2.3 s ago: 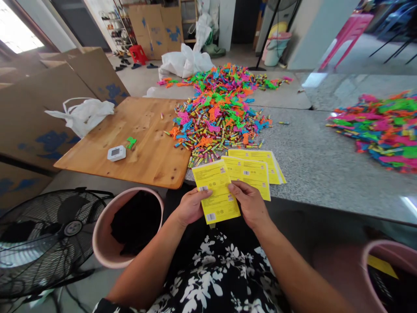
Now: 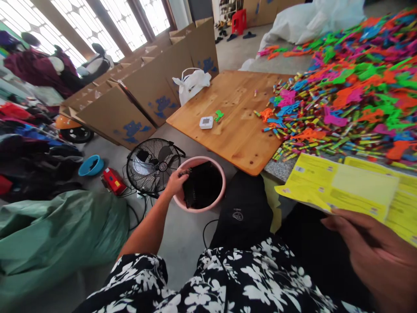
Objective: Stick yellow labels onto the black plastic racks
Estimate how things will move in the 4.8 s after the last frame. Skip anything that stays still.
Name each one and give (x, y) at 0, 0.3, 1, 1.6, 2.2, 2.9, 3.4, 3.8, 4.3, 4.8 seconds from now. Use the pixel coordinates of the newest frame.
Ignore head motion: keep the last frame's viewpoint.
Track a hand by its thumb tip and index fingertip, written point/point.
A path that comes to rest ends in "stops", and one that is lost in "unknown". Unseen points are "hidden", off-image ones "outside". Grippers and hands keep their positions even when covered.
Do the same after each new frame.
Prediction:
yellow label: hidden hidden (253, 183) (250, 190) (250, 191) (250, 192) (265, 199) (289, 205) hidden hidden
black plastic rack: (190, 187) (209, 176) (252, 214) (251, 214) (251, 213) (251, 213) (266, 205) (289, 217) hidden hidden
left hand: (191, 177)/(190, 176) (202, 165)/(213, 163) (231, 155)/(255, 163) (229, 153)/(255, 161) (231, 154)/(255, 162) (234, 153)/(255, 163) (273, 184)/(267, 168) (290, 194)/(282, 174) (209, 165)/(210, 163) (210, 178)/(208, 173)

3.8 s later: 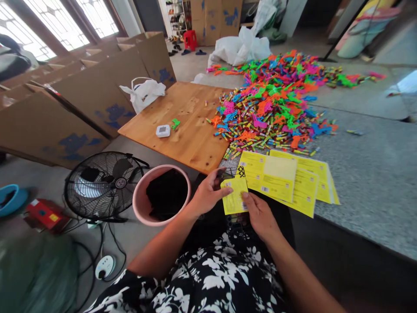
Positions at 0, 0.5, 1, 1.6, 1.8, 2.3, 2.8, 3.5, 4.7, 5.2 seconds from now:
yellow label sheet with pale backing: (267, 177) (267, 177) (267, 177) (259, 164) (271, 168) (254, 208) (261, 210) (256, 213) (257, 167) (257, 167)
left hand: (231, 186)/(228, 170) (169, 173)/(171, 171) (172, 186)/(171, 181) (242, 174)/(236, 173) (242, 187)/(238, 183) (241, 184)/(242, 188) (249, 194)/(249, 199) (249, 198)/(260, 189) (164, 188)/(163, 196) (160, 194)/(162, 196)

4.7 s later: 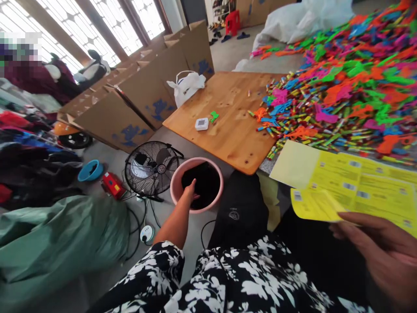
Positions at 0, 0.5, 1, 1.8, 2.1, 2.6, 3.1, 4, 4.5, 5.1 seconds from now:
yellow label: hidden (286, 209) (274, 206) (298, 194) (276, 179) (263, 180) (260, 181) (261, 184) hidden hidden
black plastic rack: hidden (191, 187) (182, 190) (243, 174) (255, 189) (257, 195) (259, 194) (263, 191) hidden hidden
left hand: (197, 179)/(195, 186) (193, 183)/(194, 186) (186, 191)/(187, 189) (244, 166)/(242, 171) (248, 168)/(255, 169) (248, 166)/(262, 171) unknown

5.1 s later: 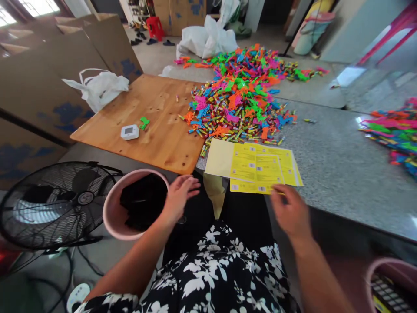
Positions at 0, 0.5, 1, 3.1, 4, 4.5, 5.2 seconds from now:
yellow label sheet with pale backing: (231, 161) (232, 158) (230, 162) (216, 155) stops
yellow label: hidden hidden hidden (211, 192) (221, 196) (198, 171) (175, 171)
black plastic rack: hidden hidden hidden hidden hidden (169, 181) (179, 189)
yellow label: hidden hidden (241, 154) (232, 147) stops
left hand: (191, 178)/(191, 178) (221, 170)/(221, 176) (227, 173)/(223, 174) (133, 184)/(123, 196) unknown
right hand: (276, 192)/(273, 189) (231, 178)/(230, 181) (234, 179)/(235, 183) (223, 197)/(224, 187) (232, 198)/(234, 190) (210, 180)/(212, 171) (188, 178)/(186, 172)

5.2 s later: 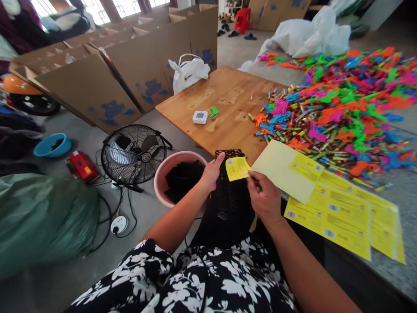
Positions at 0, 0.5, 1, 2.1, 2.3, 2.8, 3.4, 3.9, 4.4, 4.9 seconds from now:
yellow label sheet with pale backing: (287, 170) (287, 170) (287, 170) (287, 170) (287, 170) (287, 170) (287, 170) (274, 170) (266, 178) (276, 191)
yellow label: (237, 168) (236, 171) (233, 173) (233, 178) (241, 171) (320, 180) hidden hidden hidden hidden
black plastic rack: (230, 185) (230, 186) (229, 187) (231, 188) (240, 182) (310, 201) hidden hidden hidden hidden
yellow label: (307, 167) (307, 167) (307, 167) (307, 167) (307, 167) (307, 167) (307, 167) (294, 164) (287, 162) (283, 159)
black plastic rack: hidden hidden hidden hidden (228, 173) (240, 175) (234, 152) (243, 151) stops
black plastic rack: hidden hidden hidden hidden hidden (228, 169) (219, 145) (225, 148) stops
left hand: (225, 153)/(231, 159) (226, 153)/(230, 159) (227, 160)/(221, 159) (223, 159)/(224, 166) (232, 172)/(223, 165) (232, 177)/(227, 171) (226, 150)/(215, 137) (277, 159)/(277, 143) (277, 161)/(270, 162) (290, 177)/(282, 176)
right hand: (248, 179)/(247, 173) (247, 182)/(245, 177) (243, 186)/(240, 180) (232, 191)/(237, 192) (240, 182)/(237, 190) (318, 201)/(308, 204) (400, 234)/(386, 228) (276, 169)/(295, 161) (279, 171)/(286, 170) (283, 170)/(282, 171)

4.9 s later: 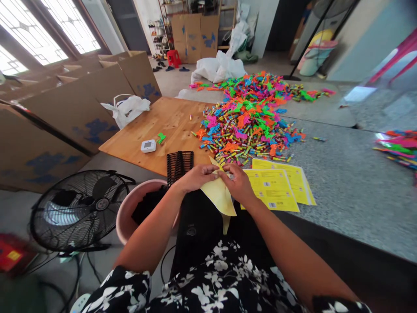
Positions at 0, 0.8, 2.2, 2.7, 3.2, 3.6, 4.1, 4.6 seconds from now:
yellow label sheet with pale backing: (220, 191) (218, 196) (222, 201) (220, 200) hidden hidden hidden hidden
yellow label: (218, 164) (224, 169) (226, 174) (266, 172) (260, 174) (224, 170) (217, 158) (208, 159)
black plastic rack: (186, 165) (186, 165) (186, 165) (186, 165) (186, 165) (186, 169) (179, 167) (203, 179)
left hand: (222, 177)/(222, 177) (219, 183)/(216, 179) (219, 194)/(218, 172) (202, 205)/(212, 199) (245, 214)/(244, 212) (187, 179)/(176, 169) (177, 169)/(185, 156) (193, 180)/(203, 171)
right hand: (220, 173)/(222, 173) (226, 180)/(227, 177) (228, 182)/(227, 188) (279, 170)/(282, 177) (275, 176)/(275, 179) (234, 173)/(235, 173) (231, 171)/(232, 166) (216, 175)/(215, 169)

